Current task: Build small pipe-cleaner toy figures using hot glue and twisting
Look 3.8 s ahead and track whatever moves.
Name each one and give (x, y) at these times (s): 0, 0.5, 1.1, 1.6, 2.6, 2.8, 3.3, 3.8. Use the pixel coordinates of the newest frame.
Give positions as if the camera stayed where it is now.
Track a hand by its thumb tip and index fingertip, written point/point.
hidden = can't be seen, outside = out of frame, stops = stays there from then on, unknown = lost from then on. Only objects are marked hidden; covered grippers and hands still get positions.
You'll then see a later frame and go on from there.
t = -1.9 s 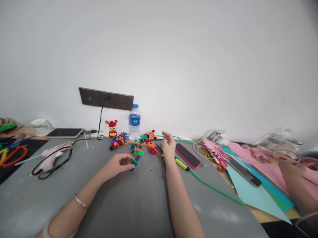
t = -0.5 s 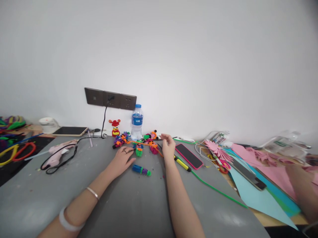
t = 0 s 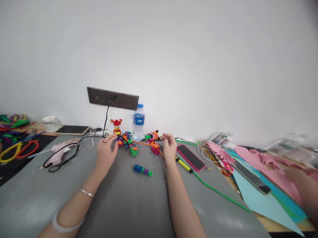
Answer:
black pipe cleaner: hidden (136, 130) (141, 148) (142, 147) (140, 150) (142, 143) stops
left hand: (117, 142)/(119, 138) (124, 147)/(129, 137) (136, 158)/(134, 156) (135, 158)/(134, 158) (138, 162)/(137, 164) (132, 150)/(131, 150) stops
right hand: (166, 139)/(163, 135) (156, 138)/(152, 135) (142, 145)/(140, 149) (142, 144)/(140, 149) (139, 146)/(138, 152) (143, 141)/(141, 144) (142, 143)/(139, 145) (142, 143)/(139, 144)

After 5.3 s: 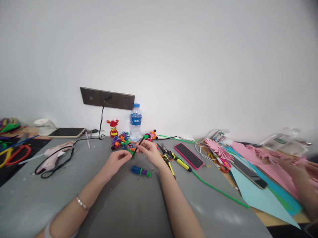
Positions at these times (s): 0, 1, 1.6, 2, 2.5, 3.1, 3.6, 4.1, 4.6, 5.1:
black pipe cleaner: (138, 146) (136, 149) (138, 148) (138, 148) (138, 146) (138, 149) (137, 153) (135, 143) (134, 147) (138, 143)
left hand: (133, 155)/(131, 160) (126, 148)/(124, 152) (129, 150)/(127, 154) (134, 158)/(131, 161) (130, 150)/(129, 153) (135, 158)/(134, 158) (138, 165)/(136, 168) (126, 147)/(124, 155) (125, 147)/(125, 149) (118, 144)/(116, 152)
right hand: (138, 146)/(137, 148) (136, 150)/(136, 150) (137, 148)/(138, 148) (137, 149)/(137, 150) (139, 146)/(139, 146) (139, 146)/(139, 150) (136, 150)/(138, 155) (143, 142)/(143, 142) (138, 147)/(139, 147) (143, 143)/(144, 143)

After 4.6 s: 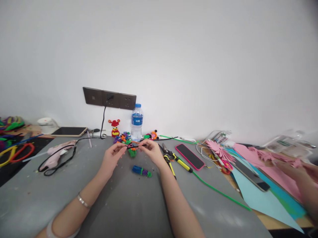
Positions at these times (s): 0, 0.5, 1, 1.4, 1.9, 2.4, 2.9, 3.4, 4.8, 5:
black pipe cleaner: (135, 147) (139, 143) (140, 141) (136, 144) (137, 147) (139, 149) stops
left hand: (126, 147)/(126, 148) (120, 143)/(117, 151) (125, 146)/(124, 149) (124, 145)/(126, 146) (129, 150)/(129, 152) (130, 152)/(129, 155) (134, 160)/(134, 162) (128, 149)/(128, 150) (130, 150)/(129, 153) (132, 152)/(128, 157)
right hand: (138, 147)/(140, 147) (144, 142)/(145, 143) (145, 142)/(146, 142) (141, 145)/(141, 145) (141, 145)/(139, 144) (137, 150)/(134, 151) (135, 153)/(137, 155) (137, 149)/(139, 149) (135, 152)/(138, 151) (135, 152)/(137, 150)

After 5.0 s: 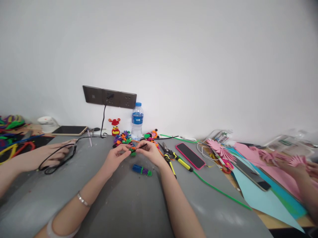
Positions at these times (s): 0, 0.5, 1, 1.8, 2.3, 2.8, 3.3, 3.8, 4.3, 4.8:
black pipe cleaner: (138, 149) (140, 149) (140, 148) (140, 147) (139, 159) (140, 158) (140, 160) stops
left hand: (132, 151)/(128, 156) (134, 155)/(132, 158) (134, 154)/(134, 157) (132, 151)/(132, 155) (131, 153)/(133, 149) (132, 154)/(133, 154) (131, 153)/(131, 155) (130, 154)/(130, 157) (136, 158)/(134, 163) (134, 153)/(131, 159)
right hand: (136, 151)/(137, 149) (139, 150)/(139, 150) (141, 150)/(142, 148) (142, 145)/(141, 146) (136, 154)/(134, 158) (136, 155)/(136, 161) (136, 156)/(136, 162) (135, 156)/(135, 161) (137, 159)/(141, 164) (136, 157)/(136, 163)

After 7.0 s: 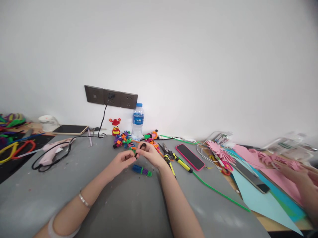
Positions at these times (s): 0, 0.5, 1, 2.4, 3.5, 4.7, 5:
black pipe cleaner: (141, 148) (139, 150) (134, 150) (135, 152) (130, 146) (132, 148) (130, 150)
left hand: (137, 157)/(133, 162) (137, 156)/(133, 161) (130, 151)/(129, 155) (135, 157)/(131, 161) (128, 147)/(125, 154) (131, 149)/(128, 152) (128, 147)/(126, 148)

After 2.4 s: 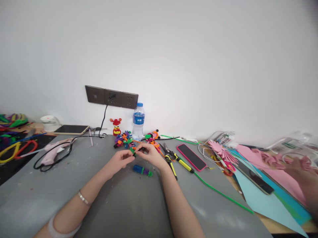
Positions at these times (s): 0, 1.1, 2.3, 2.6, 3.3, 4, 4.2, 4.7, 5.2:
black pipe cleaner: (136, 152) (131, 146) (133, 148) (130, 150) (134, 158) (131, 149) (131, 147) (134, 147) (134, 147)
left hand: (136, 157)/(132, 161) (129, 146)/(126, 154) (131, 148)/(129, 152) (128, 147)/(126, 148) (134, 156)/(132, 161) (130, 147)/(126, 153) (131, 148)/(128, 152) (130, 149)/(127, 144) (130, 150)/(130, 148)
right hand: (136, 152)/(136, 153) (132, 146)/(135, 152) (135, 147)/(137, 149) (133, 149)/(135, 152) (134, 161)/(136, 162) (132, 150)/(134, 152) (133, 148)/(135, 150) (137, 147)/(140, 149) (139, 147)/(139, 149)

